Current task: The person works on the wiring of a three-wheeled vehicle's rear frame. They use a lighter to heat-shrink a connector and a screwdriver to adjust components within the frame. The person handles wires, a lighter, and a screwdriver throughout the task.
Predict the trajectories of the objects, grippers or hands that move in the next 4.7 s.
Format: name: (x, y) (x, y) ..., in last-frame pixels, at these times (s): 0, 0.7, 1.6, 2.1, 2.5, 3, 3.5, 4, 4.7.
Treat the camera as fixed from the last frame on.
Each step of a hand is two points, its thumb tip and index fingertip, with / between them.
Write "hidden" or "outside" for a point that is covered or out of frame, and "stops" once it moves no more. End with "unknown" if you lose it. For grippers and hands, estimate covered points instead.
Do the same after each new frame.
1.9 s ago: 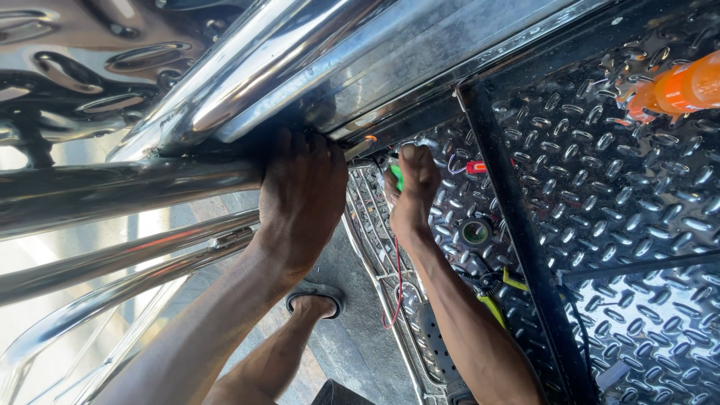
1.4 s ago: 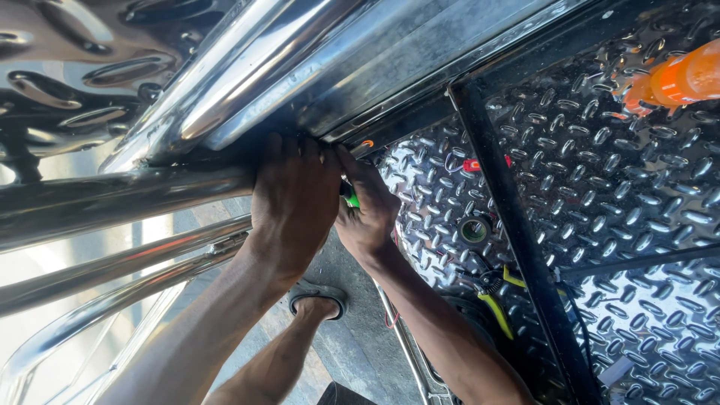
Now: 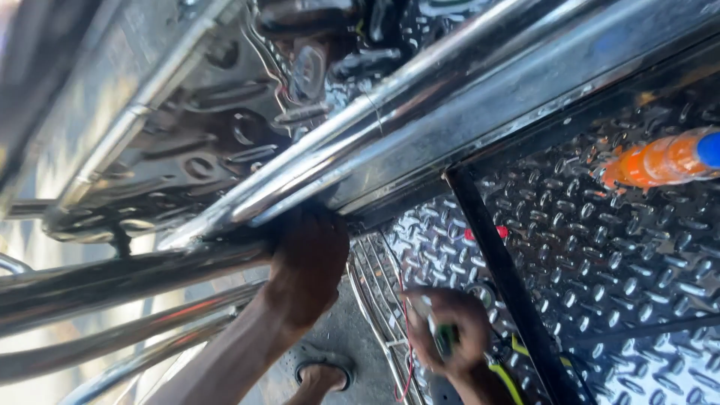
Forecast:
green lighter: (447, 337) (391, 245) (387, 242) (394, 242) (389, 240) (390, 243) (387, 242) (388, 248) (396, 247)
translucent white glue stick: (420, 306) (360, 229) (362, 228) (369, 229) (365, 227) (366, 231) (363, 229) (367, 232) (368, 234)
left hand: (328, 263)/(335, 224) (316, 269)/(332, 207) (317, 269)/(335, 218) stops
right hand: (409, 321)/(427, 317) (381, 248)/(372, 231) (372, 248)/(369, 228) (376, 245)/(375, 230) (374, 244)/(373, 228) (380, 247)/(372, 230) (377, 246)/(370, 231) (380, 253)/(374, 235) (379, 246)/(379, 235)

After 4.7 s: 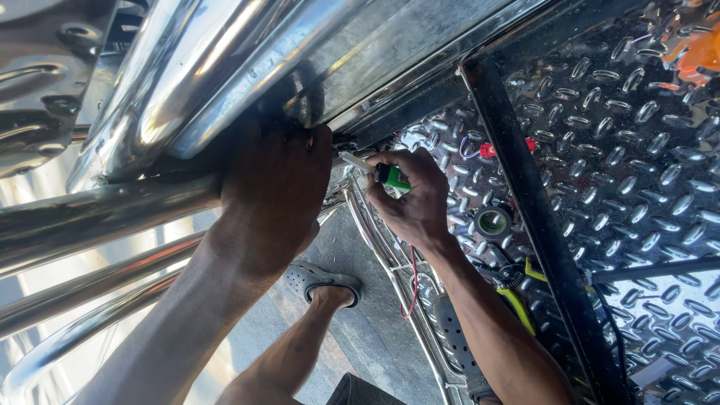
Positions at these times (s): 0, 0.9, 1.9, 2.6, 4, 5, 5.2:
green lighter: (393, 177) (435, 185) (379, 189) (381, 187) hidden hidden (396, 197)
translucent white glue stick: (358, 163) (406, 181) (360, 165) (360, 165) hidden hidden hidden
left hand: (300, 208)/(312, 141) (304, 193)/(313, 146) (304, 208)/(311, 162) (305, 202)/(310, 163) (334, 156)/(346, 125) (259, 213)/(283, 159) (286, 203)/(309, 166)
right hand: (372, 176)/(371, 164) (415, 192)/(404, 179) (354, 173)/(349, 151) (354, 177)/(351, 153) (354, 172)/(390, 145) (373, 175)/(375, 174) (352, 184)/(358, 169)

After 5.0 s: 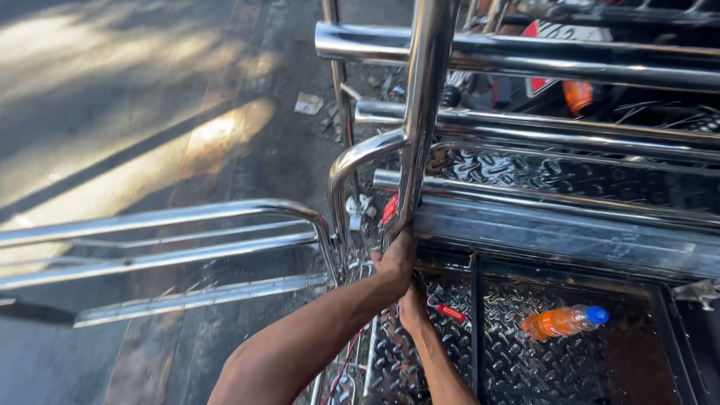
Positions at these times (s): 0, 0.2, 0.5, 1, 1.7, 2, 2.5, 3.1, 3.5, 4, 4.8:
left hand: (369, 240)/(398, 229) (368, 249)/(393, 242) (369, 235)/(384, 232) (385, 241)/(387, 241) (393, 246)/(391, 250) (389, 240)/(383, 243) (392, 243)/(386, 249) (393, 242)/(388, 247) (392, 242)/(389, 245) (385, 239)/(387, 247) (393, 242)/(389, 244)
right hand: (401, 273)/(391, 276) (385, 270)/(389, 266) (401, 275)/(402, 281) (395, 262)/(393, 271) (392, 272)/(394, 277) (398, 271)/(396, 269) stops

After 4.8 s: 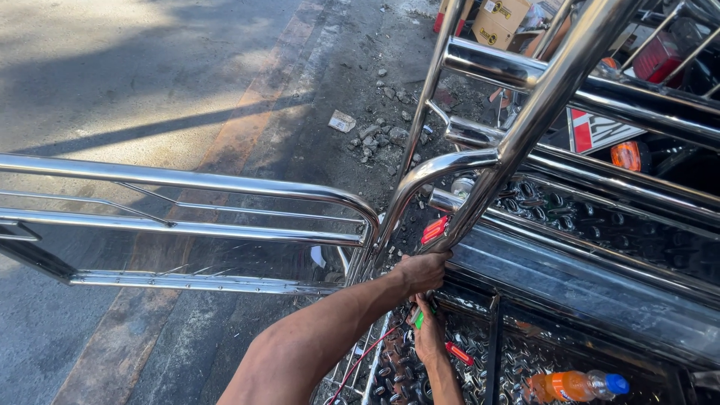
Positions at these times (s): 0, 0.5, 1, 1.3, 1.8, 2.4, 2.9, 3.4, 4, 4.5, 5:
green lighter: (417, 318) (416, 316) (430, 305) (429, 304) (425, 303) (428, 303) (432, 304) (430, 304) (425, 303) (434, 306) (441, 307)
translucent white glue stick: hidden hidden (428, 285) (429, 284) (425, 283) (428, 283) (430, 284) (428, 284) (425, 283) (436, 288) (453, 287)
left hand: (420, 265)/(416, 265) (423, 266)/(424, 270) (422, 261)/(423, 259) (419, 260)/(422, 261) (423, 261)/(426, 263) (419, 261)/(425, 261) (420, 261)/(428, 261) (421, 262)/(428, 261) (417, 263)/(425, 263) (384, 314)/(397, 316) (427, 276)/(444, 274)
right hand: (419, 296)/(417, 296) (417, 290)/(411, 296) (418, 287)/(412, 284) (421, 284)/(421, 273) (416, 284)/(416, 273) (419, 284)/(421, 274) (420, 284)/(421, 274) (417, 283)/(420, 273) (415, 283)/(416, 272) (429, 286)/(429, 277) (447, 288)/(441, 274)

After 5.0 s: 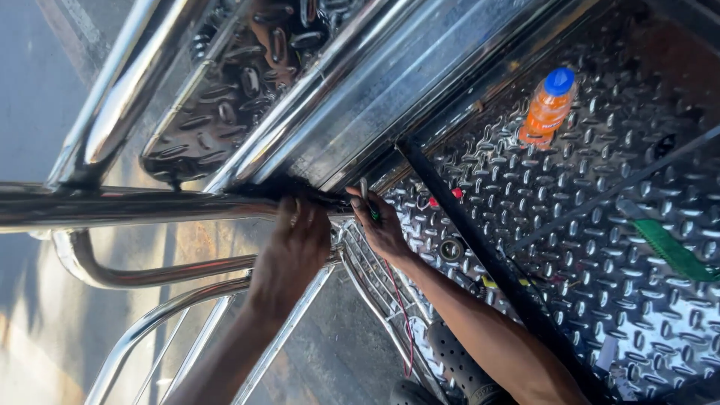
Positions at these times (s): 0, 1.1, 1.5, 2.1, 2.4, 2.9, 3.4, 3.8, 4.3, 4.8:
green lighter: (375, 215) (376, 216) (373, 223) (372, 218) (371, 218) (377, 220) (382, 219) (382, 216) (349, 246) (355, 237)
translucent white glue stick: (364, 189) (363, 200) (358, 207) (358, 201) (355, 201) (360, 198) (365, 195) (362, 195) (321, 234) (300, 255)
left hand: (310, 241)/(321, 218) (299, 221)/(304, 214) (301, 224)/(309, 217) (302, 223)/(304, 213) (303, 220)/(306, 213) (301, 242)/(307, 208) (330, 322)/(338, 273) (361, 273)/(355, 259) (327, 259)/(323, 249) (310, 274)/(305, 267)
right hand: (357, 201)/(346, 191) (355, 209)/(352, 199) (359, 219)/(363, 209) (360, 215)/(360, 209) (358, 215)/(358, 211) (361, 212)/(360, 208) (365, 209)/(363, 204) (365, 208)/(360, 206) (320, 252)/(315, 238) (331, 235)/(318, 228)

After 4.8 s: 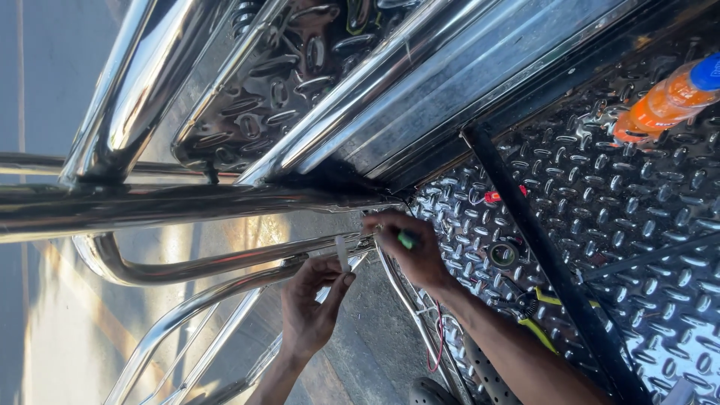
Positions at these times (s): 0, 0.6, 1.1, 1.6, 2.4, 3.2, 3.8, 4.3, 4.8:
green lighter: (405, 240) (355, 196) (344, 183) (336, 198) (341, 192) (345, 191) (351, 186) (425, 227) (416, 240)
translucent white glue stick: (342, 254) (329, 262) (328, 258) (331, 258) (337, 253) (346, 247) (344, 246) (374, 222) (388, 225)
left hand: (352, 278)/(346, 268) (344, 287)/(337, 278) (340, 283)/(335, 275) (344, 287)/(338, 277) (349, 282)/(344, 274) (355, 277)/(352, 268) (352, 275)/(349, 269) (383, 256)/(381, 247) (398, 253)/(392, 246)
right hand: (377, 234)/(364, 224) (336, 194)/(314, 184) (341, 187)/(314, 186) (347, 201)/(346, 211) (359, 198)/(355, 203) (364, 199)/(329, 171) (359, 193)/(328, 187) (400, 240)/(399, 225) (406, 239)/(398, 227)

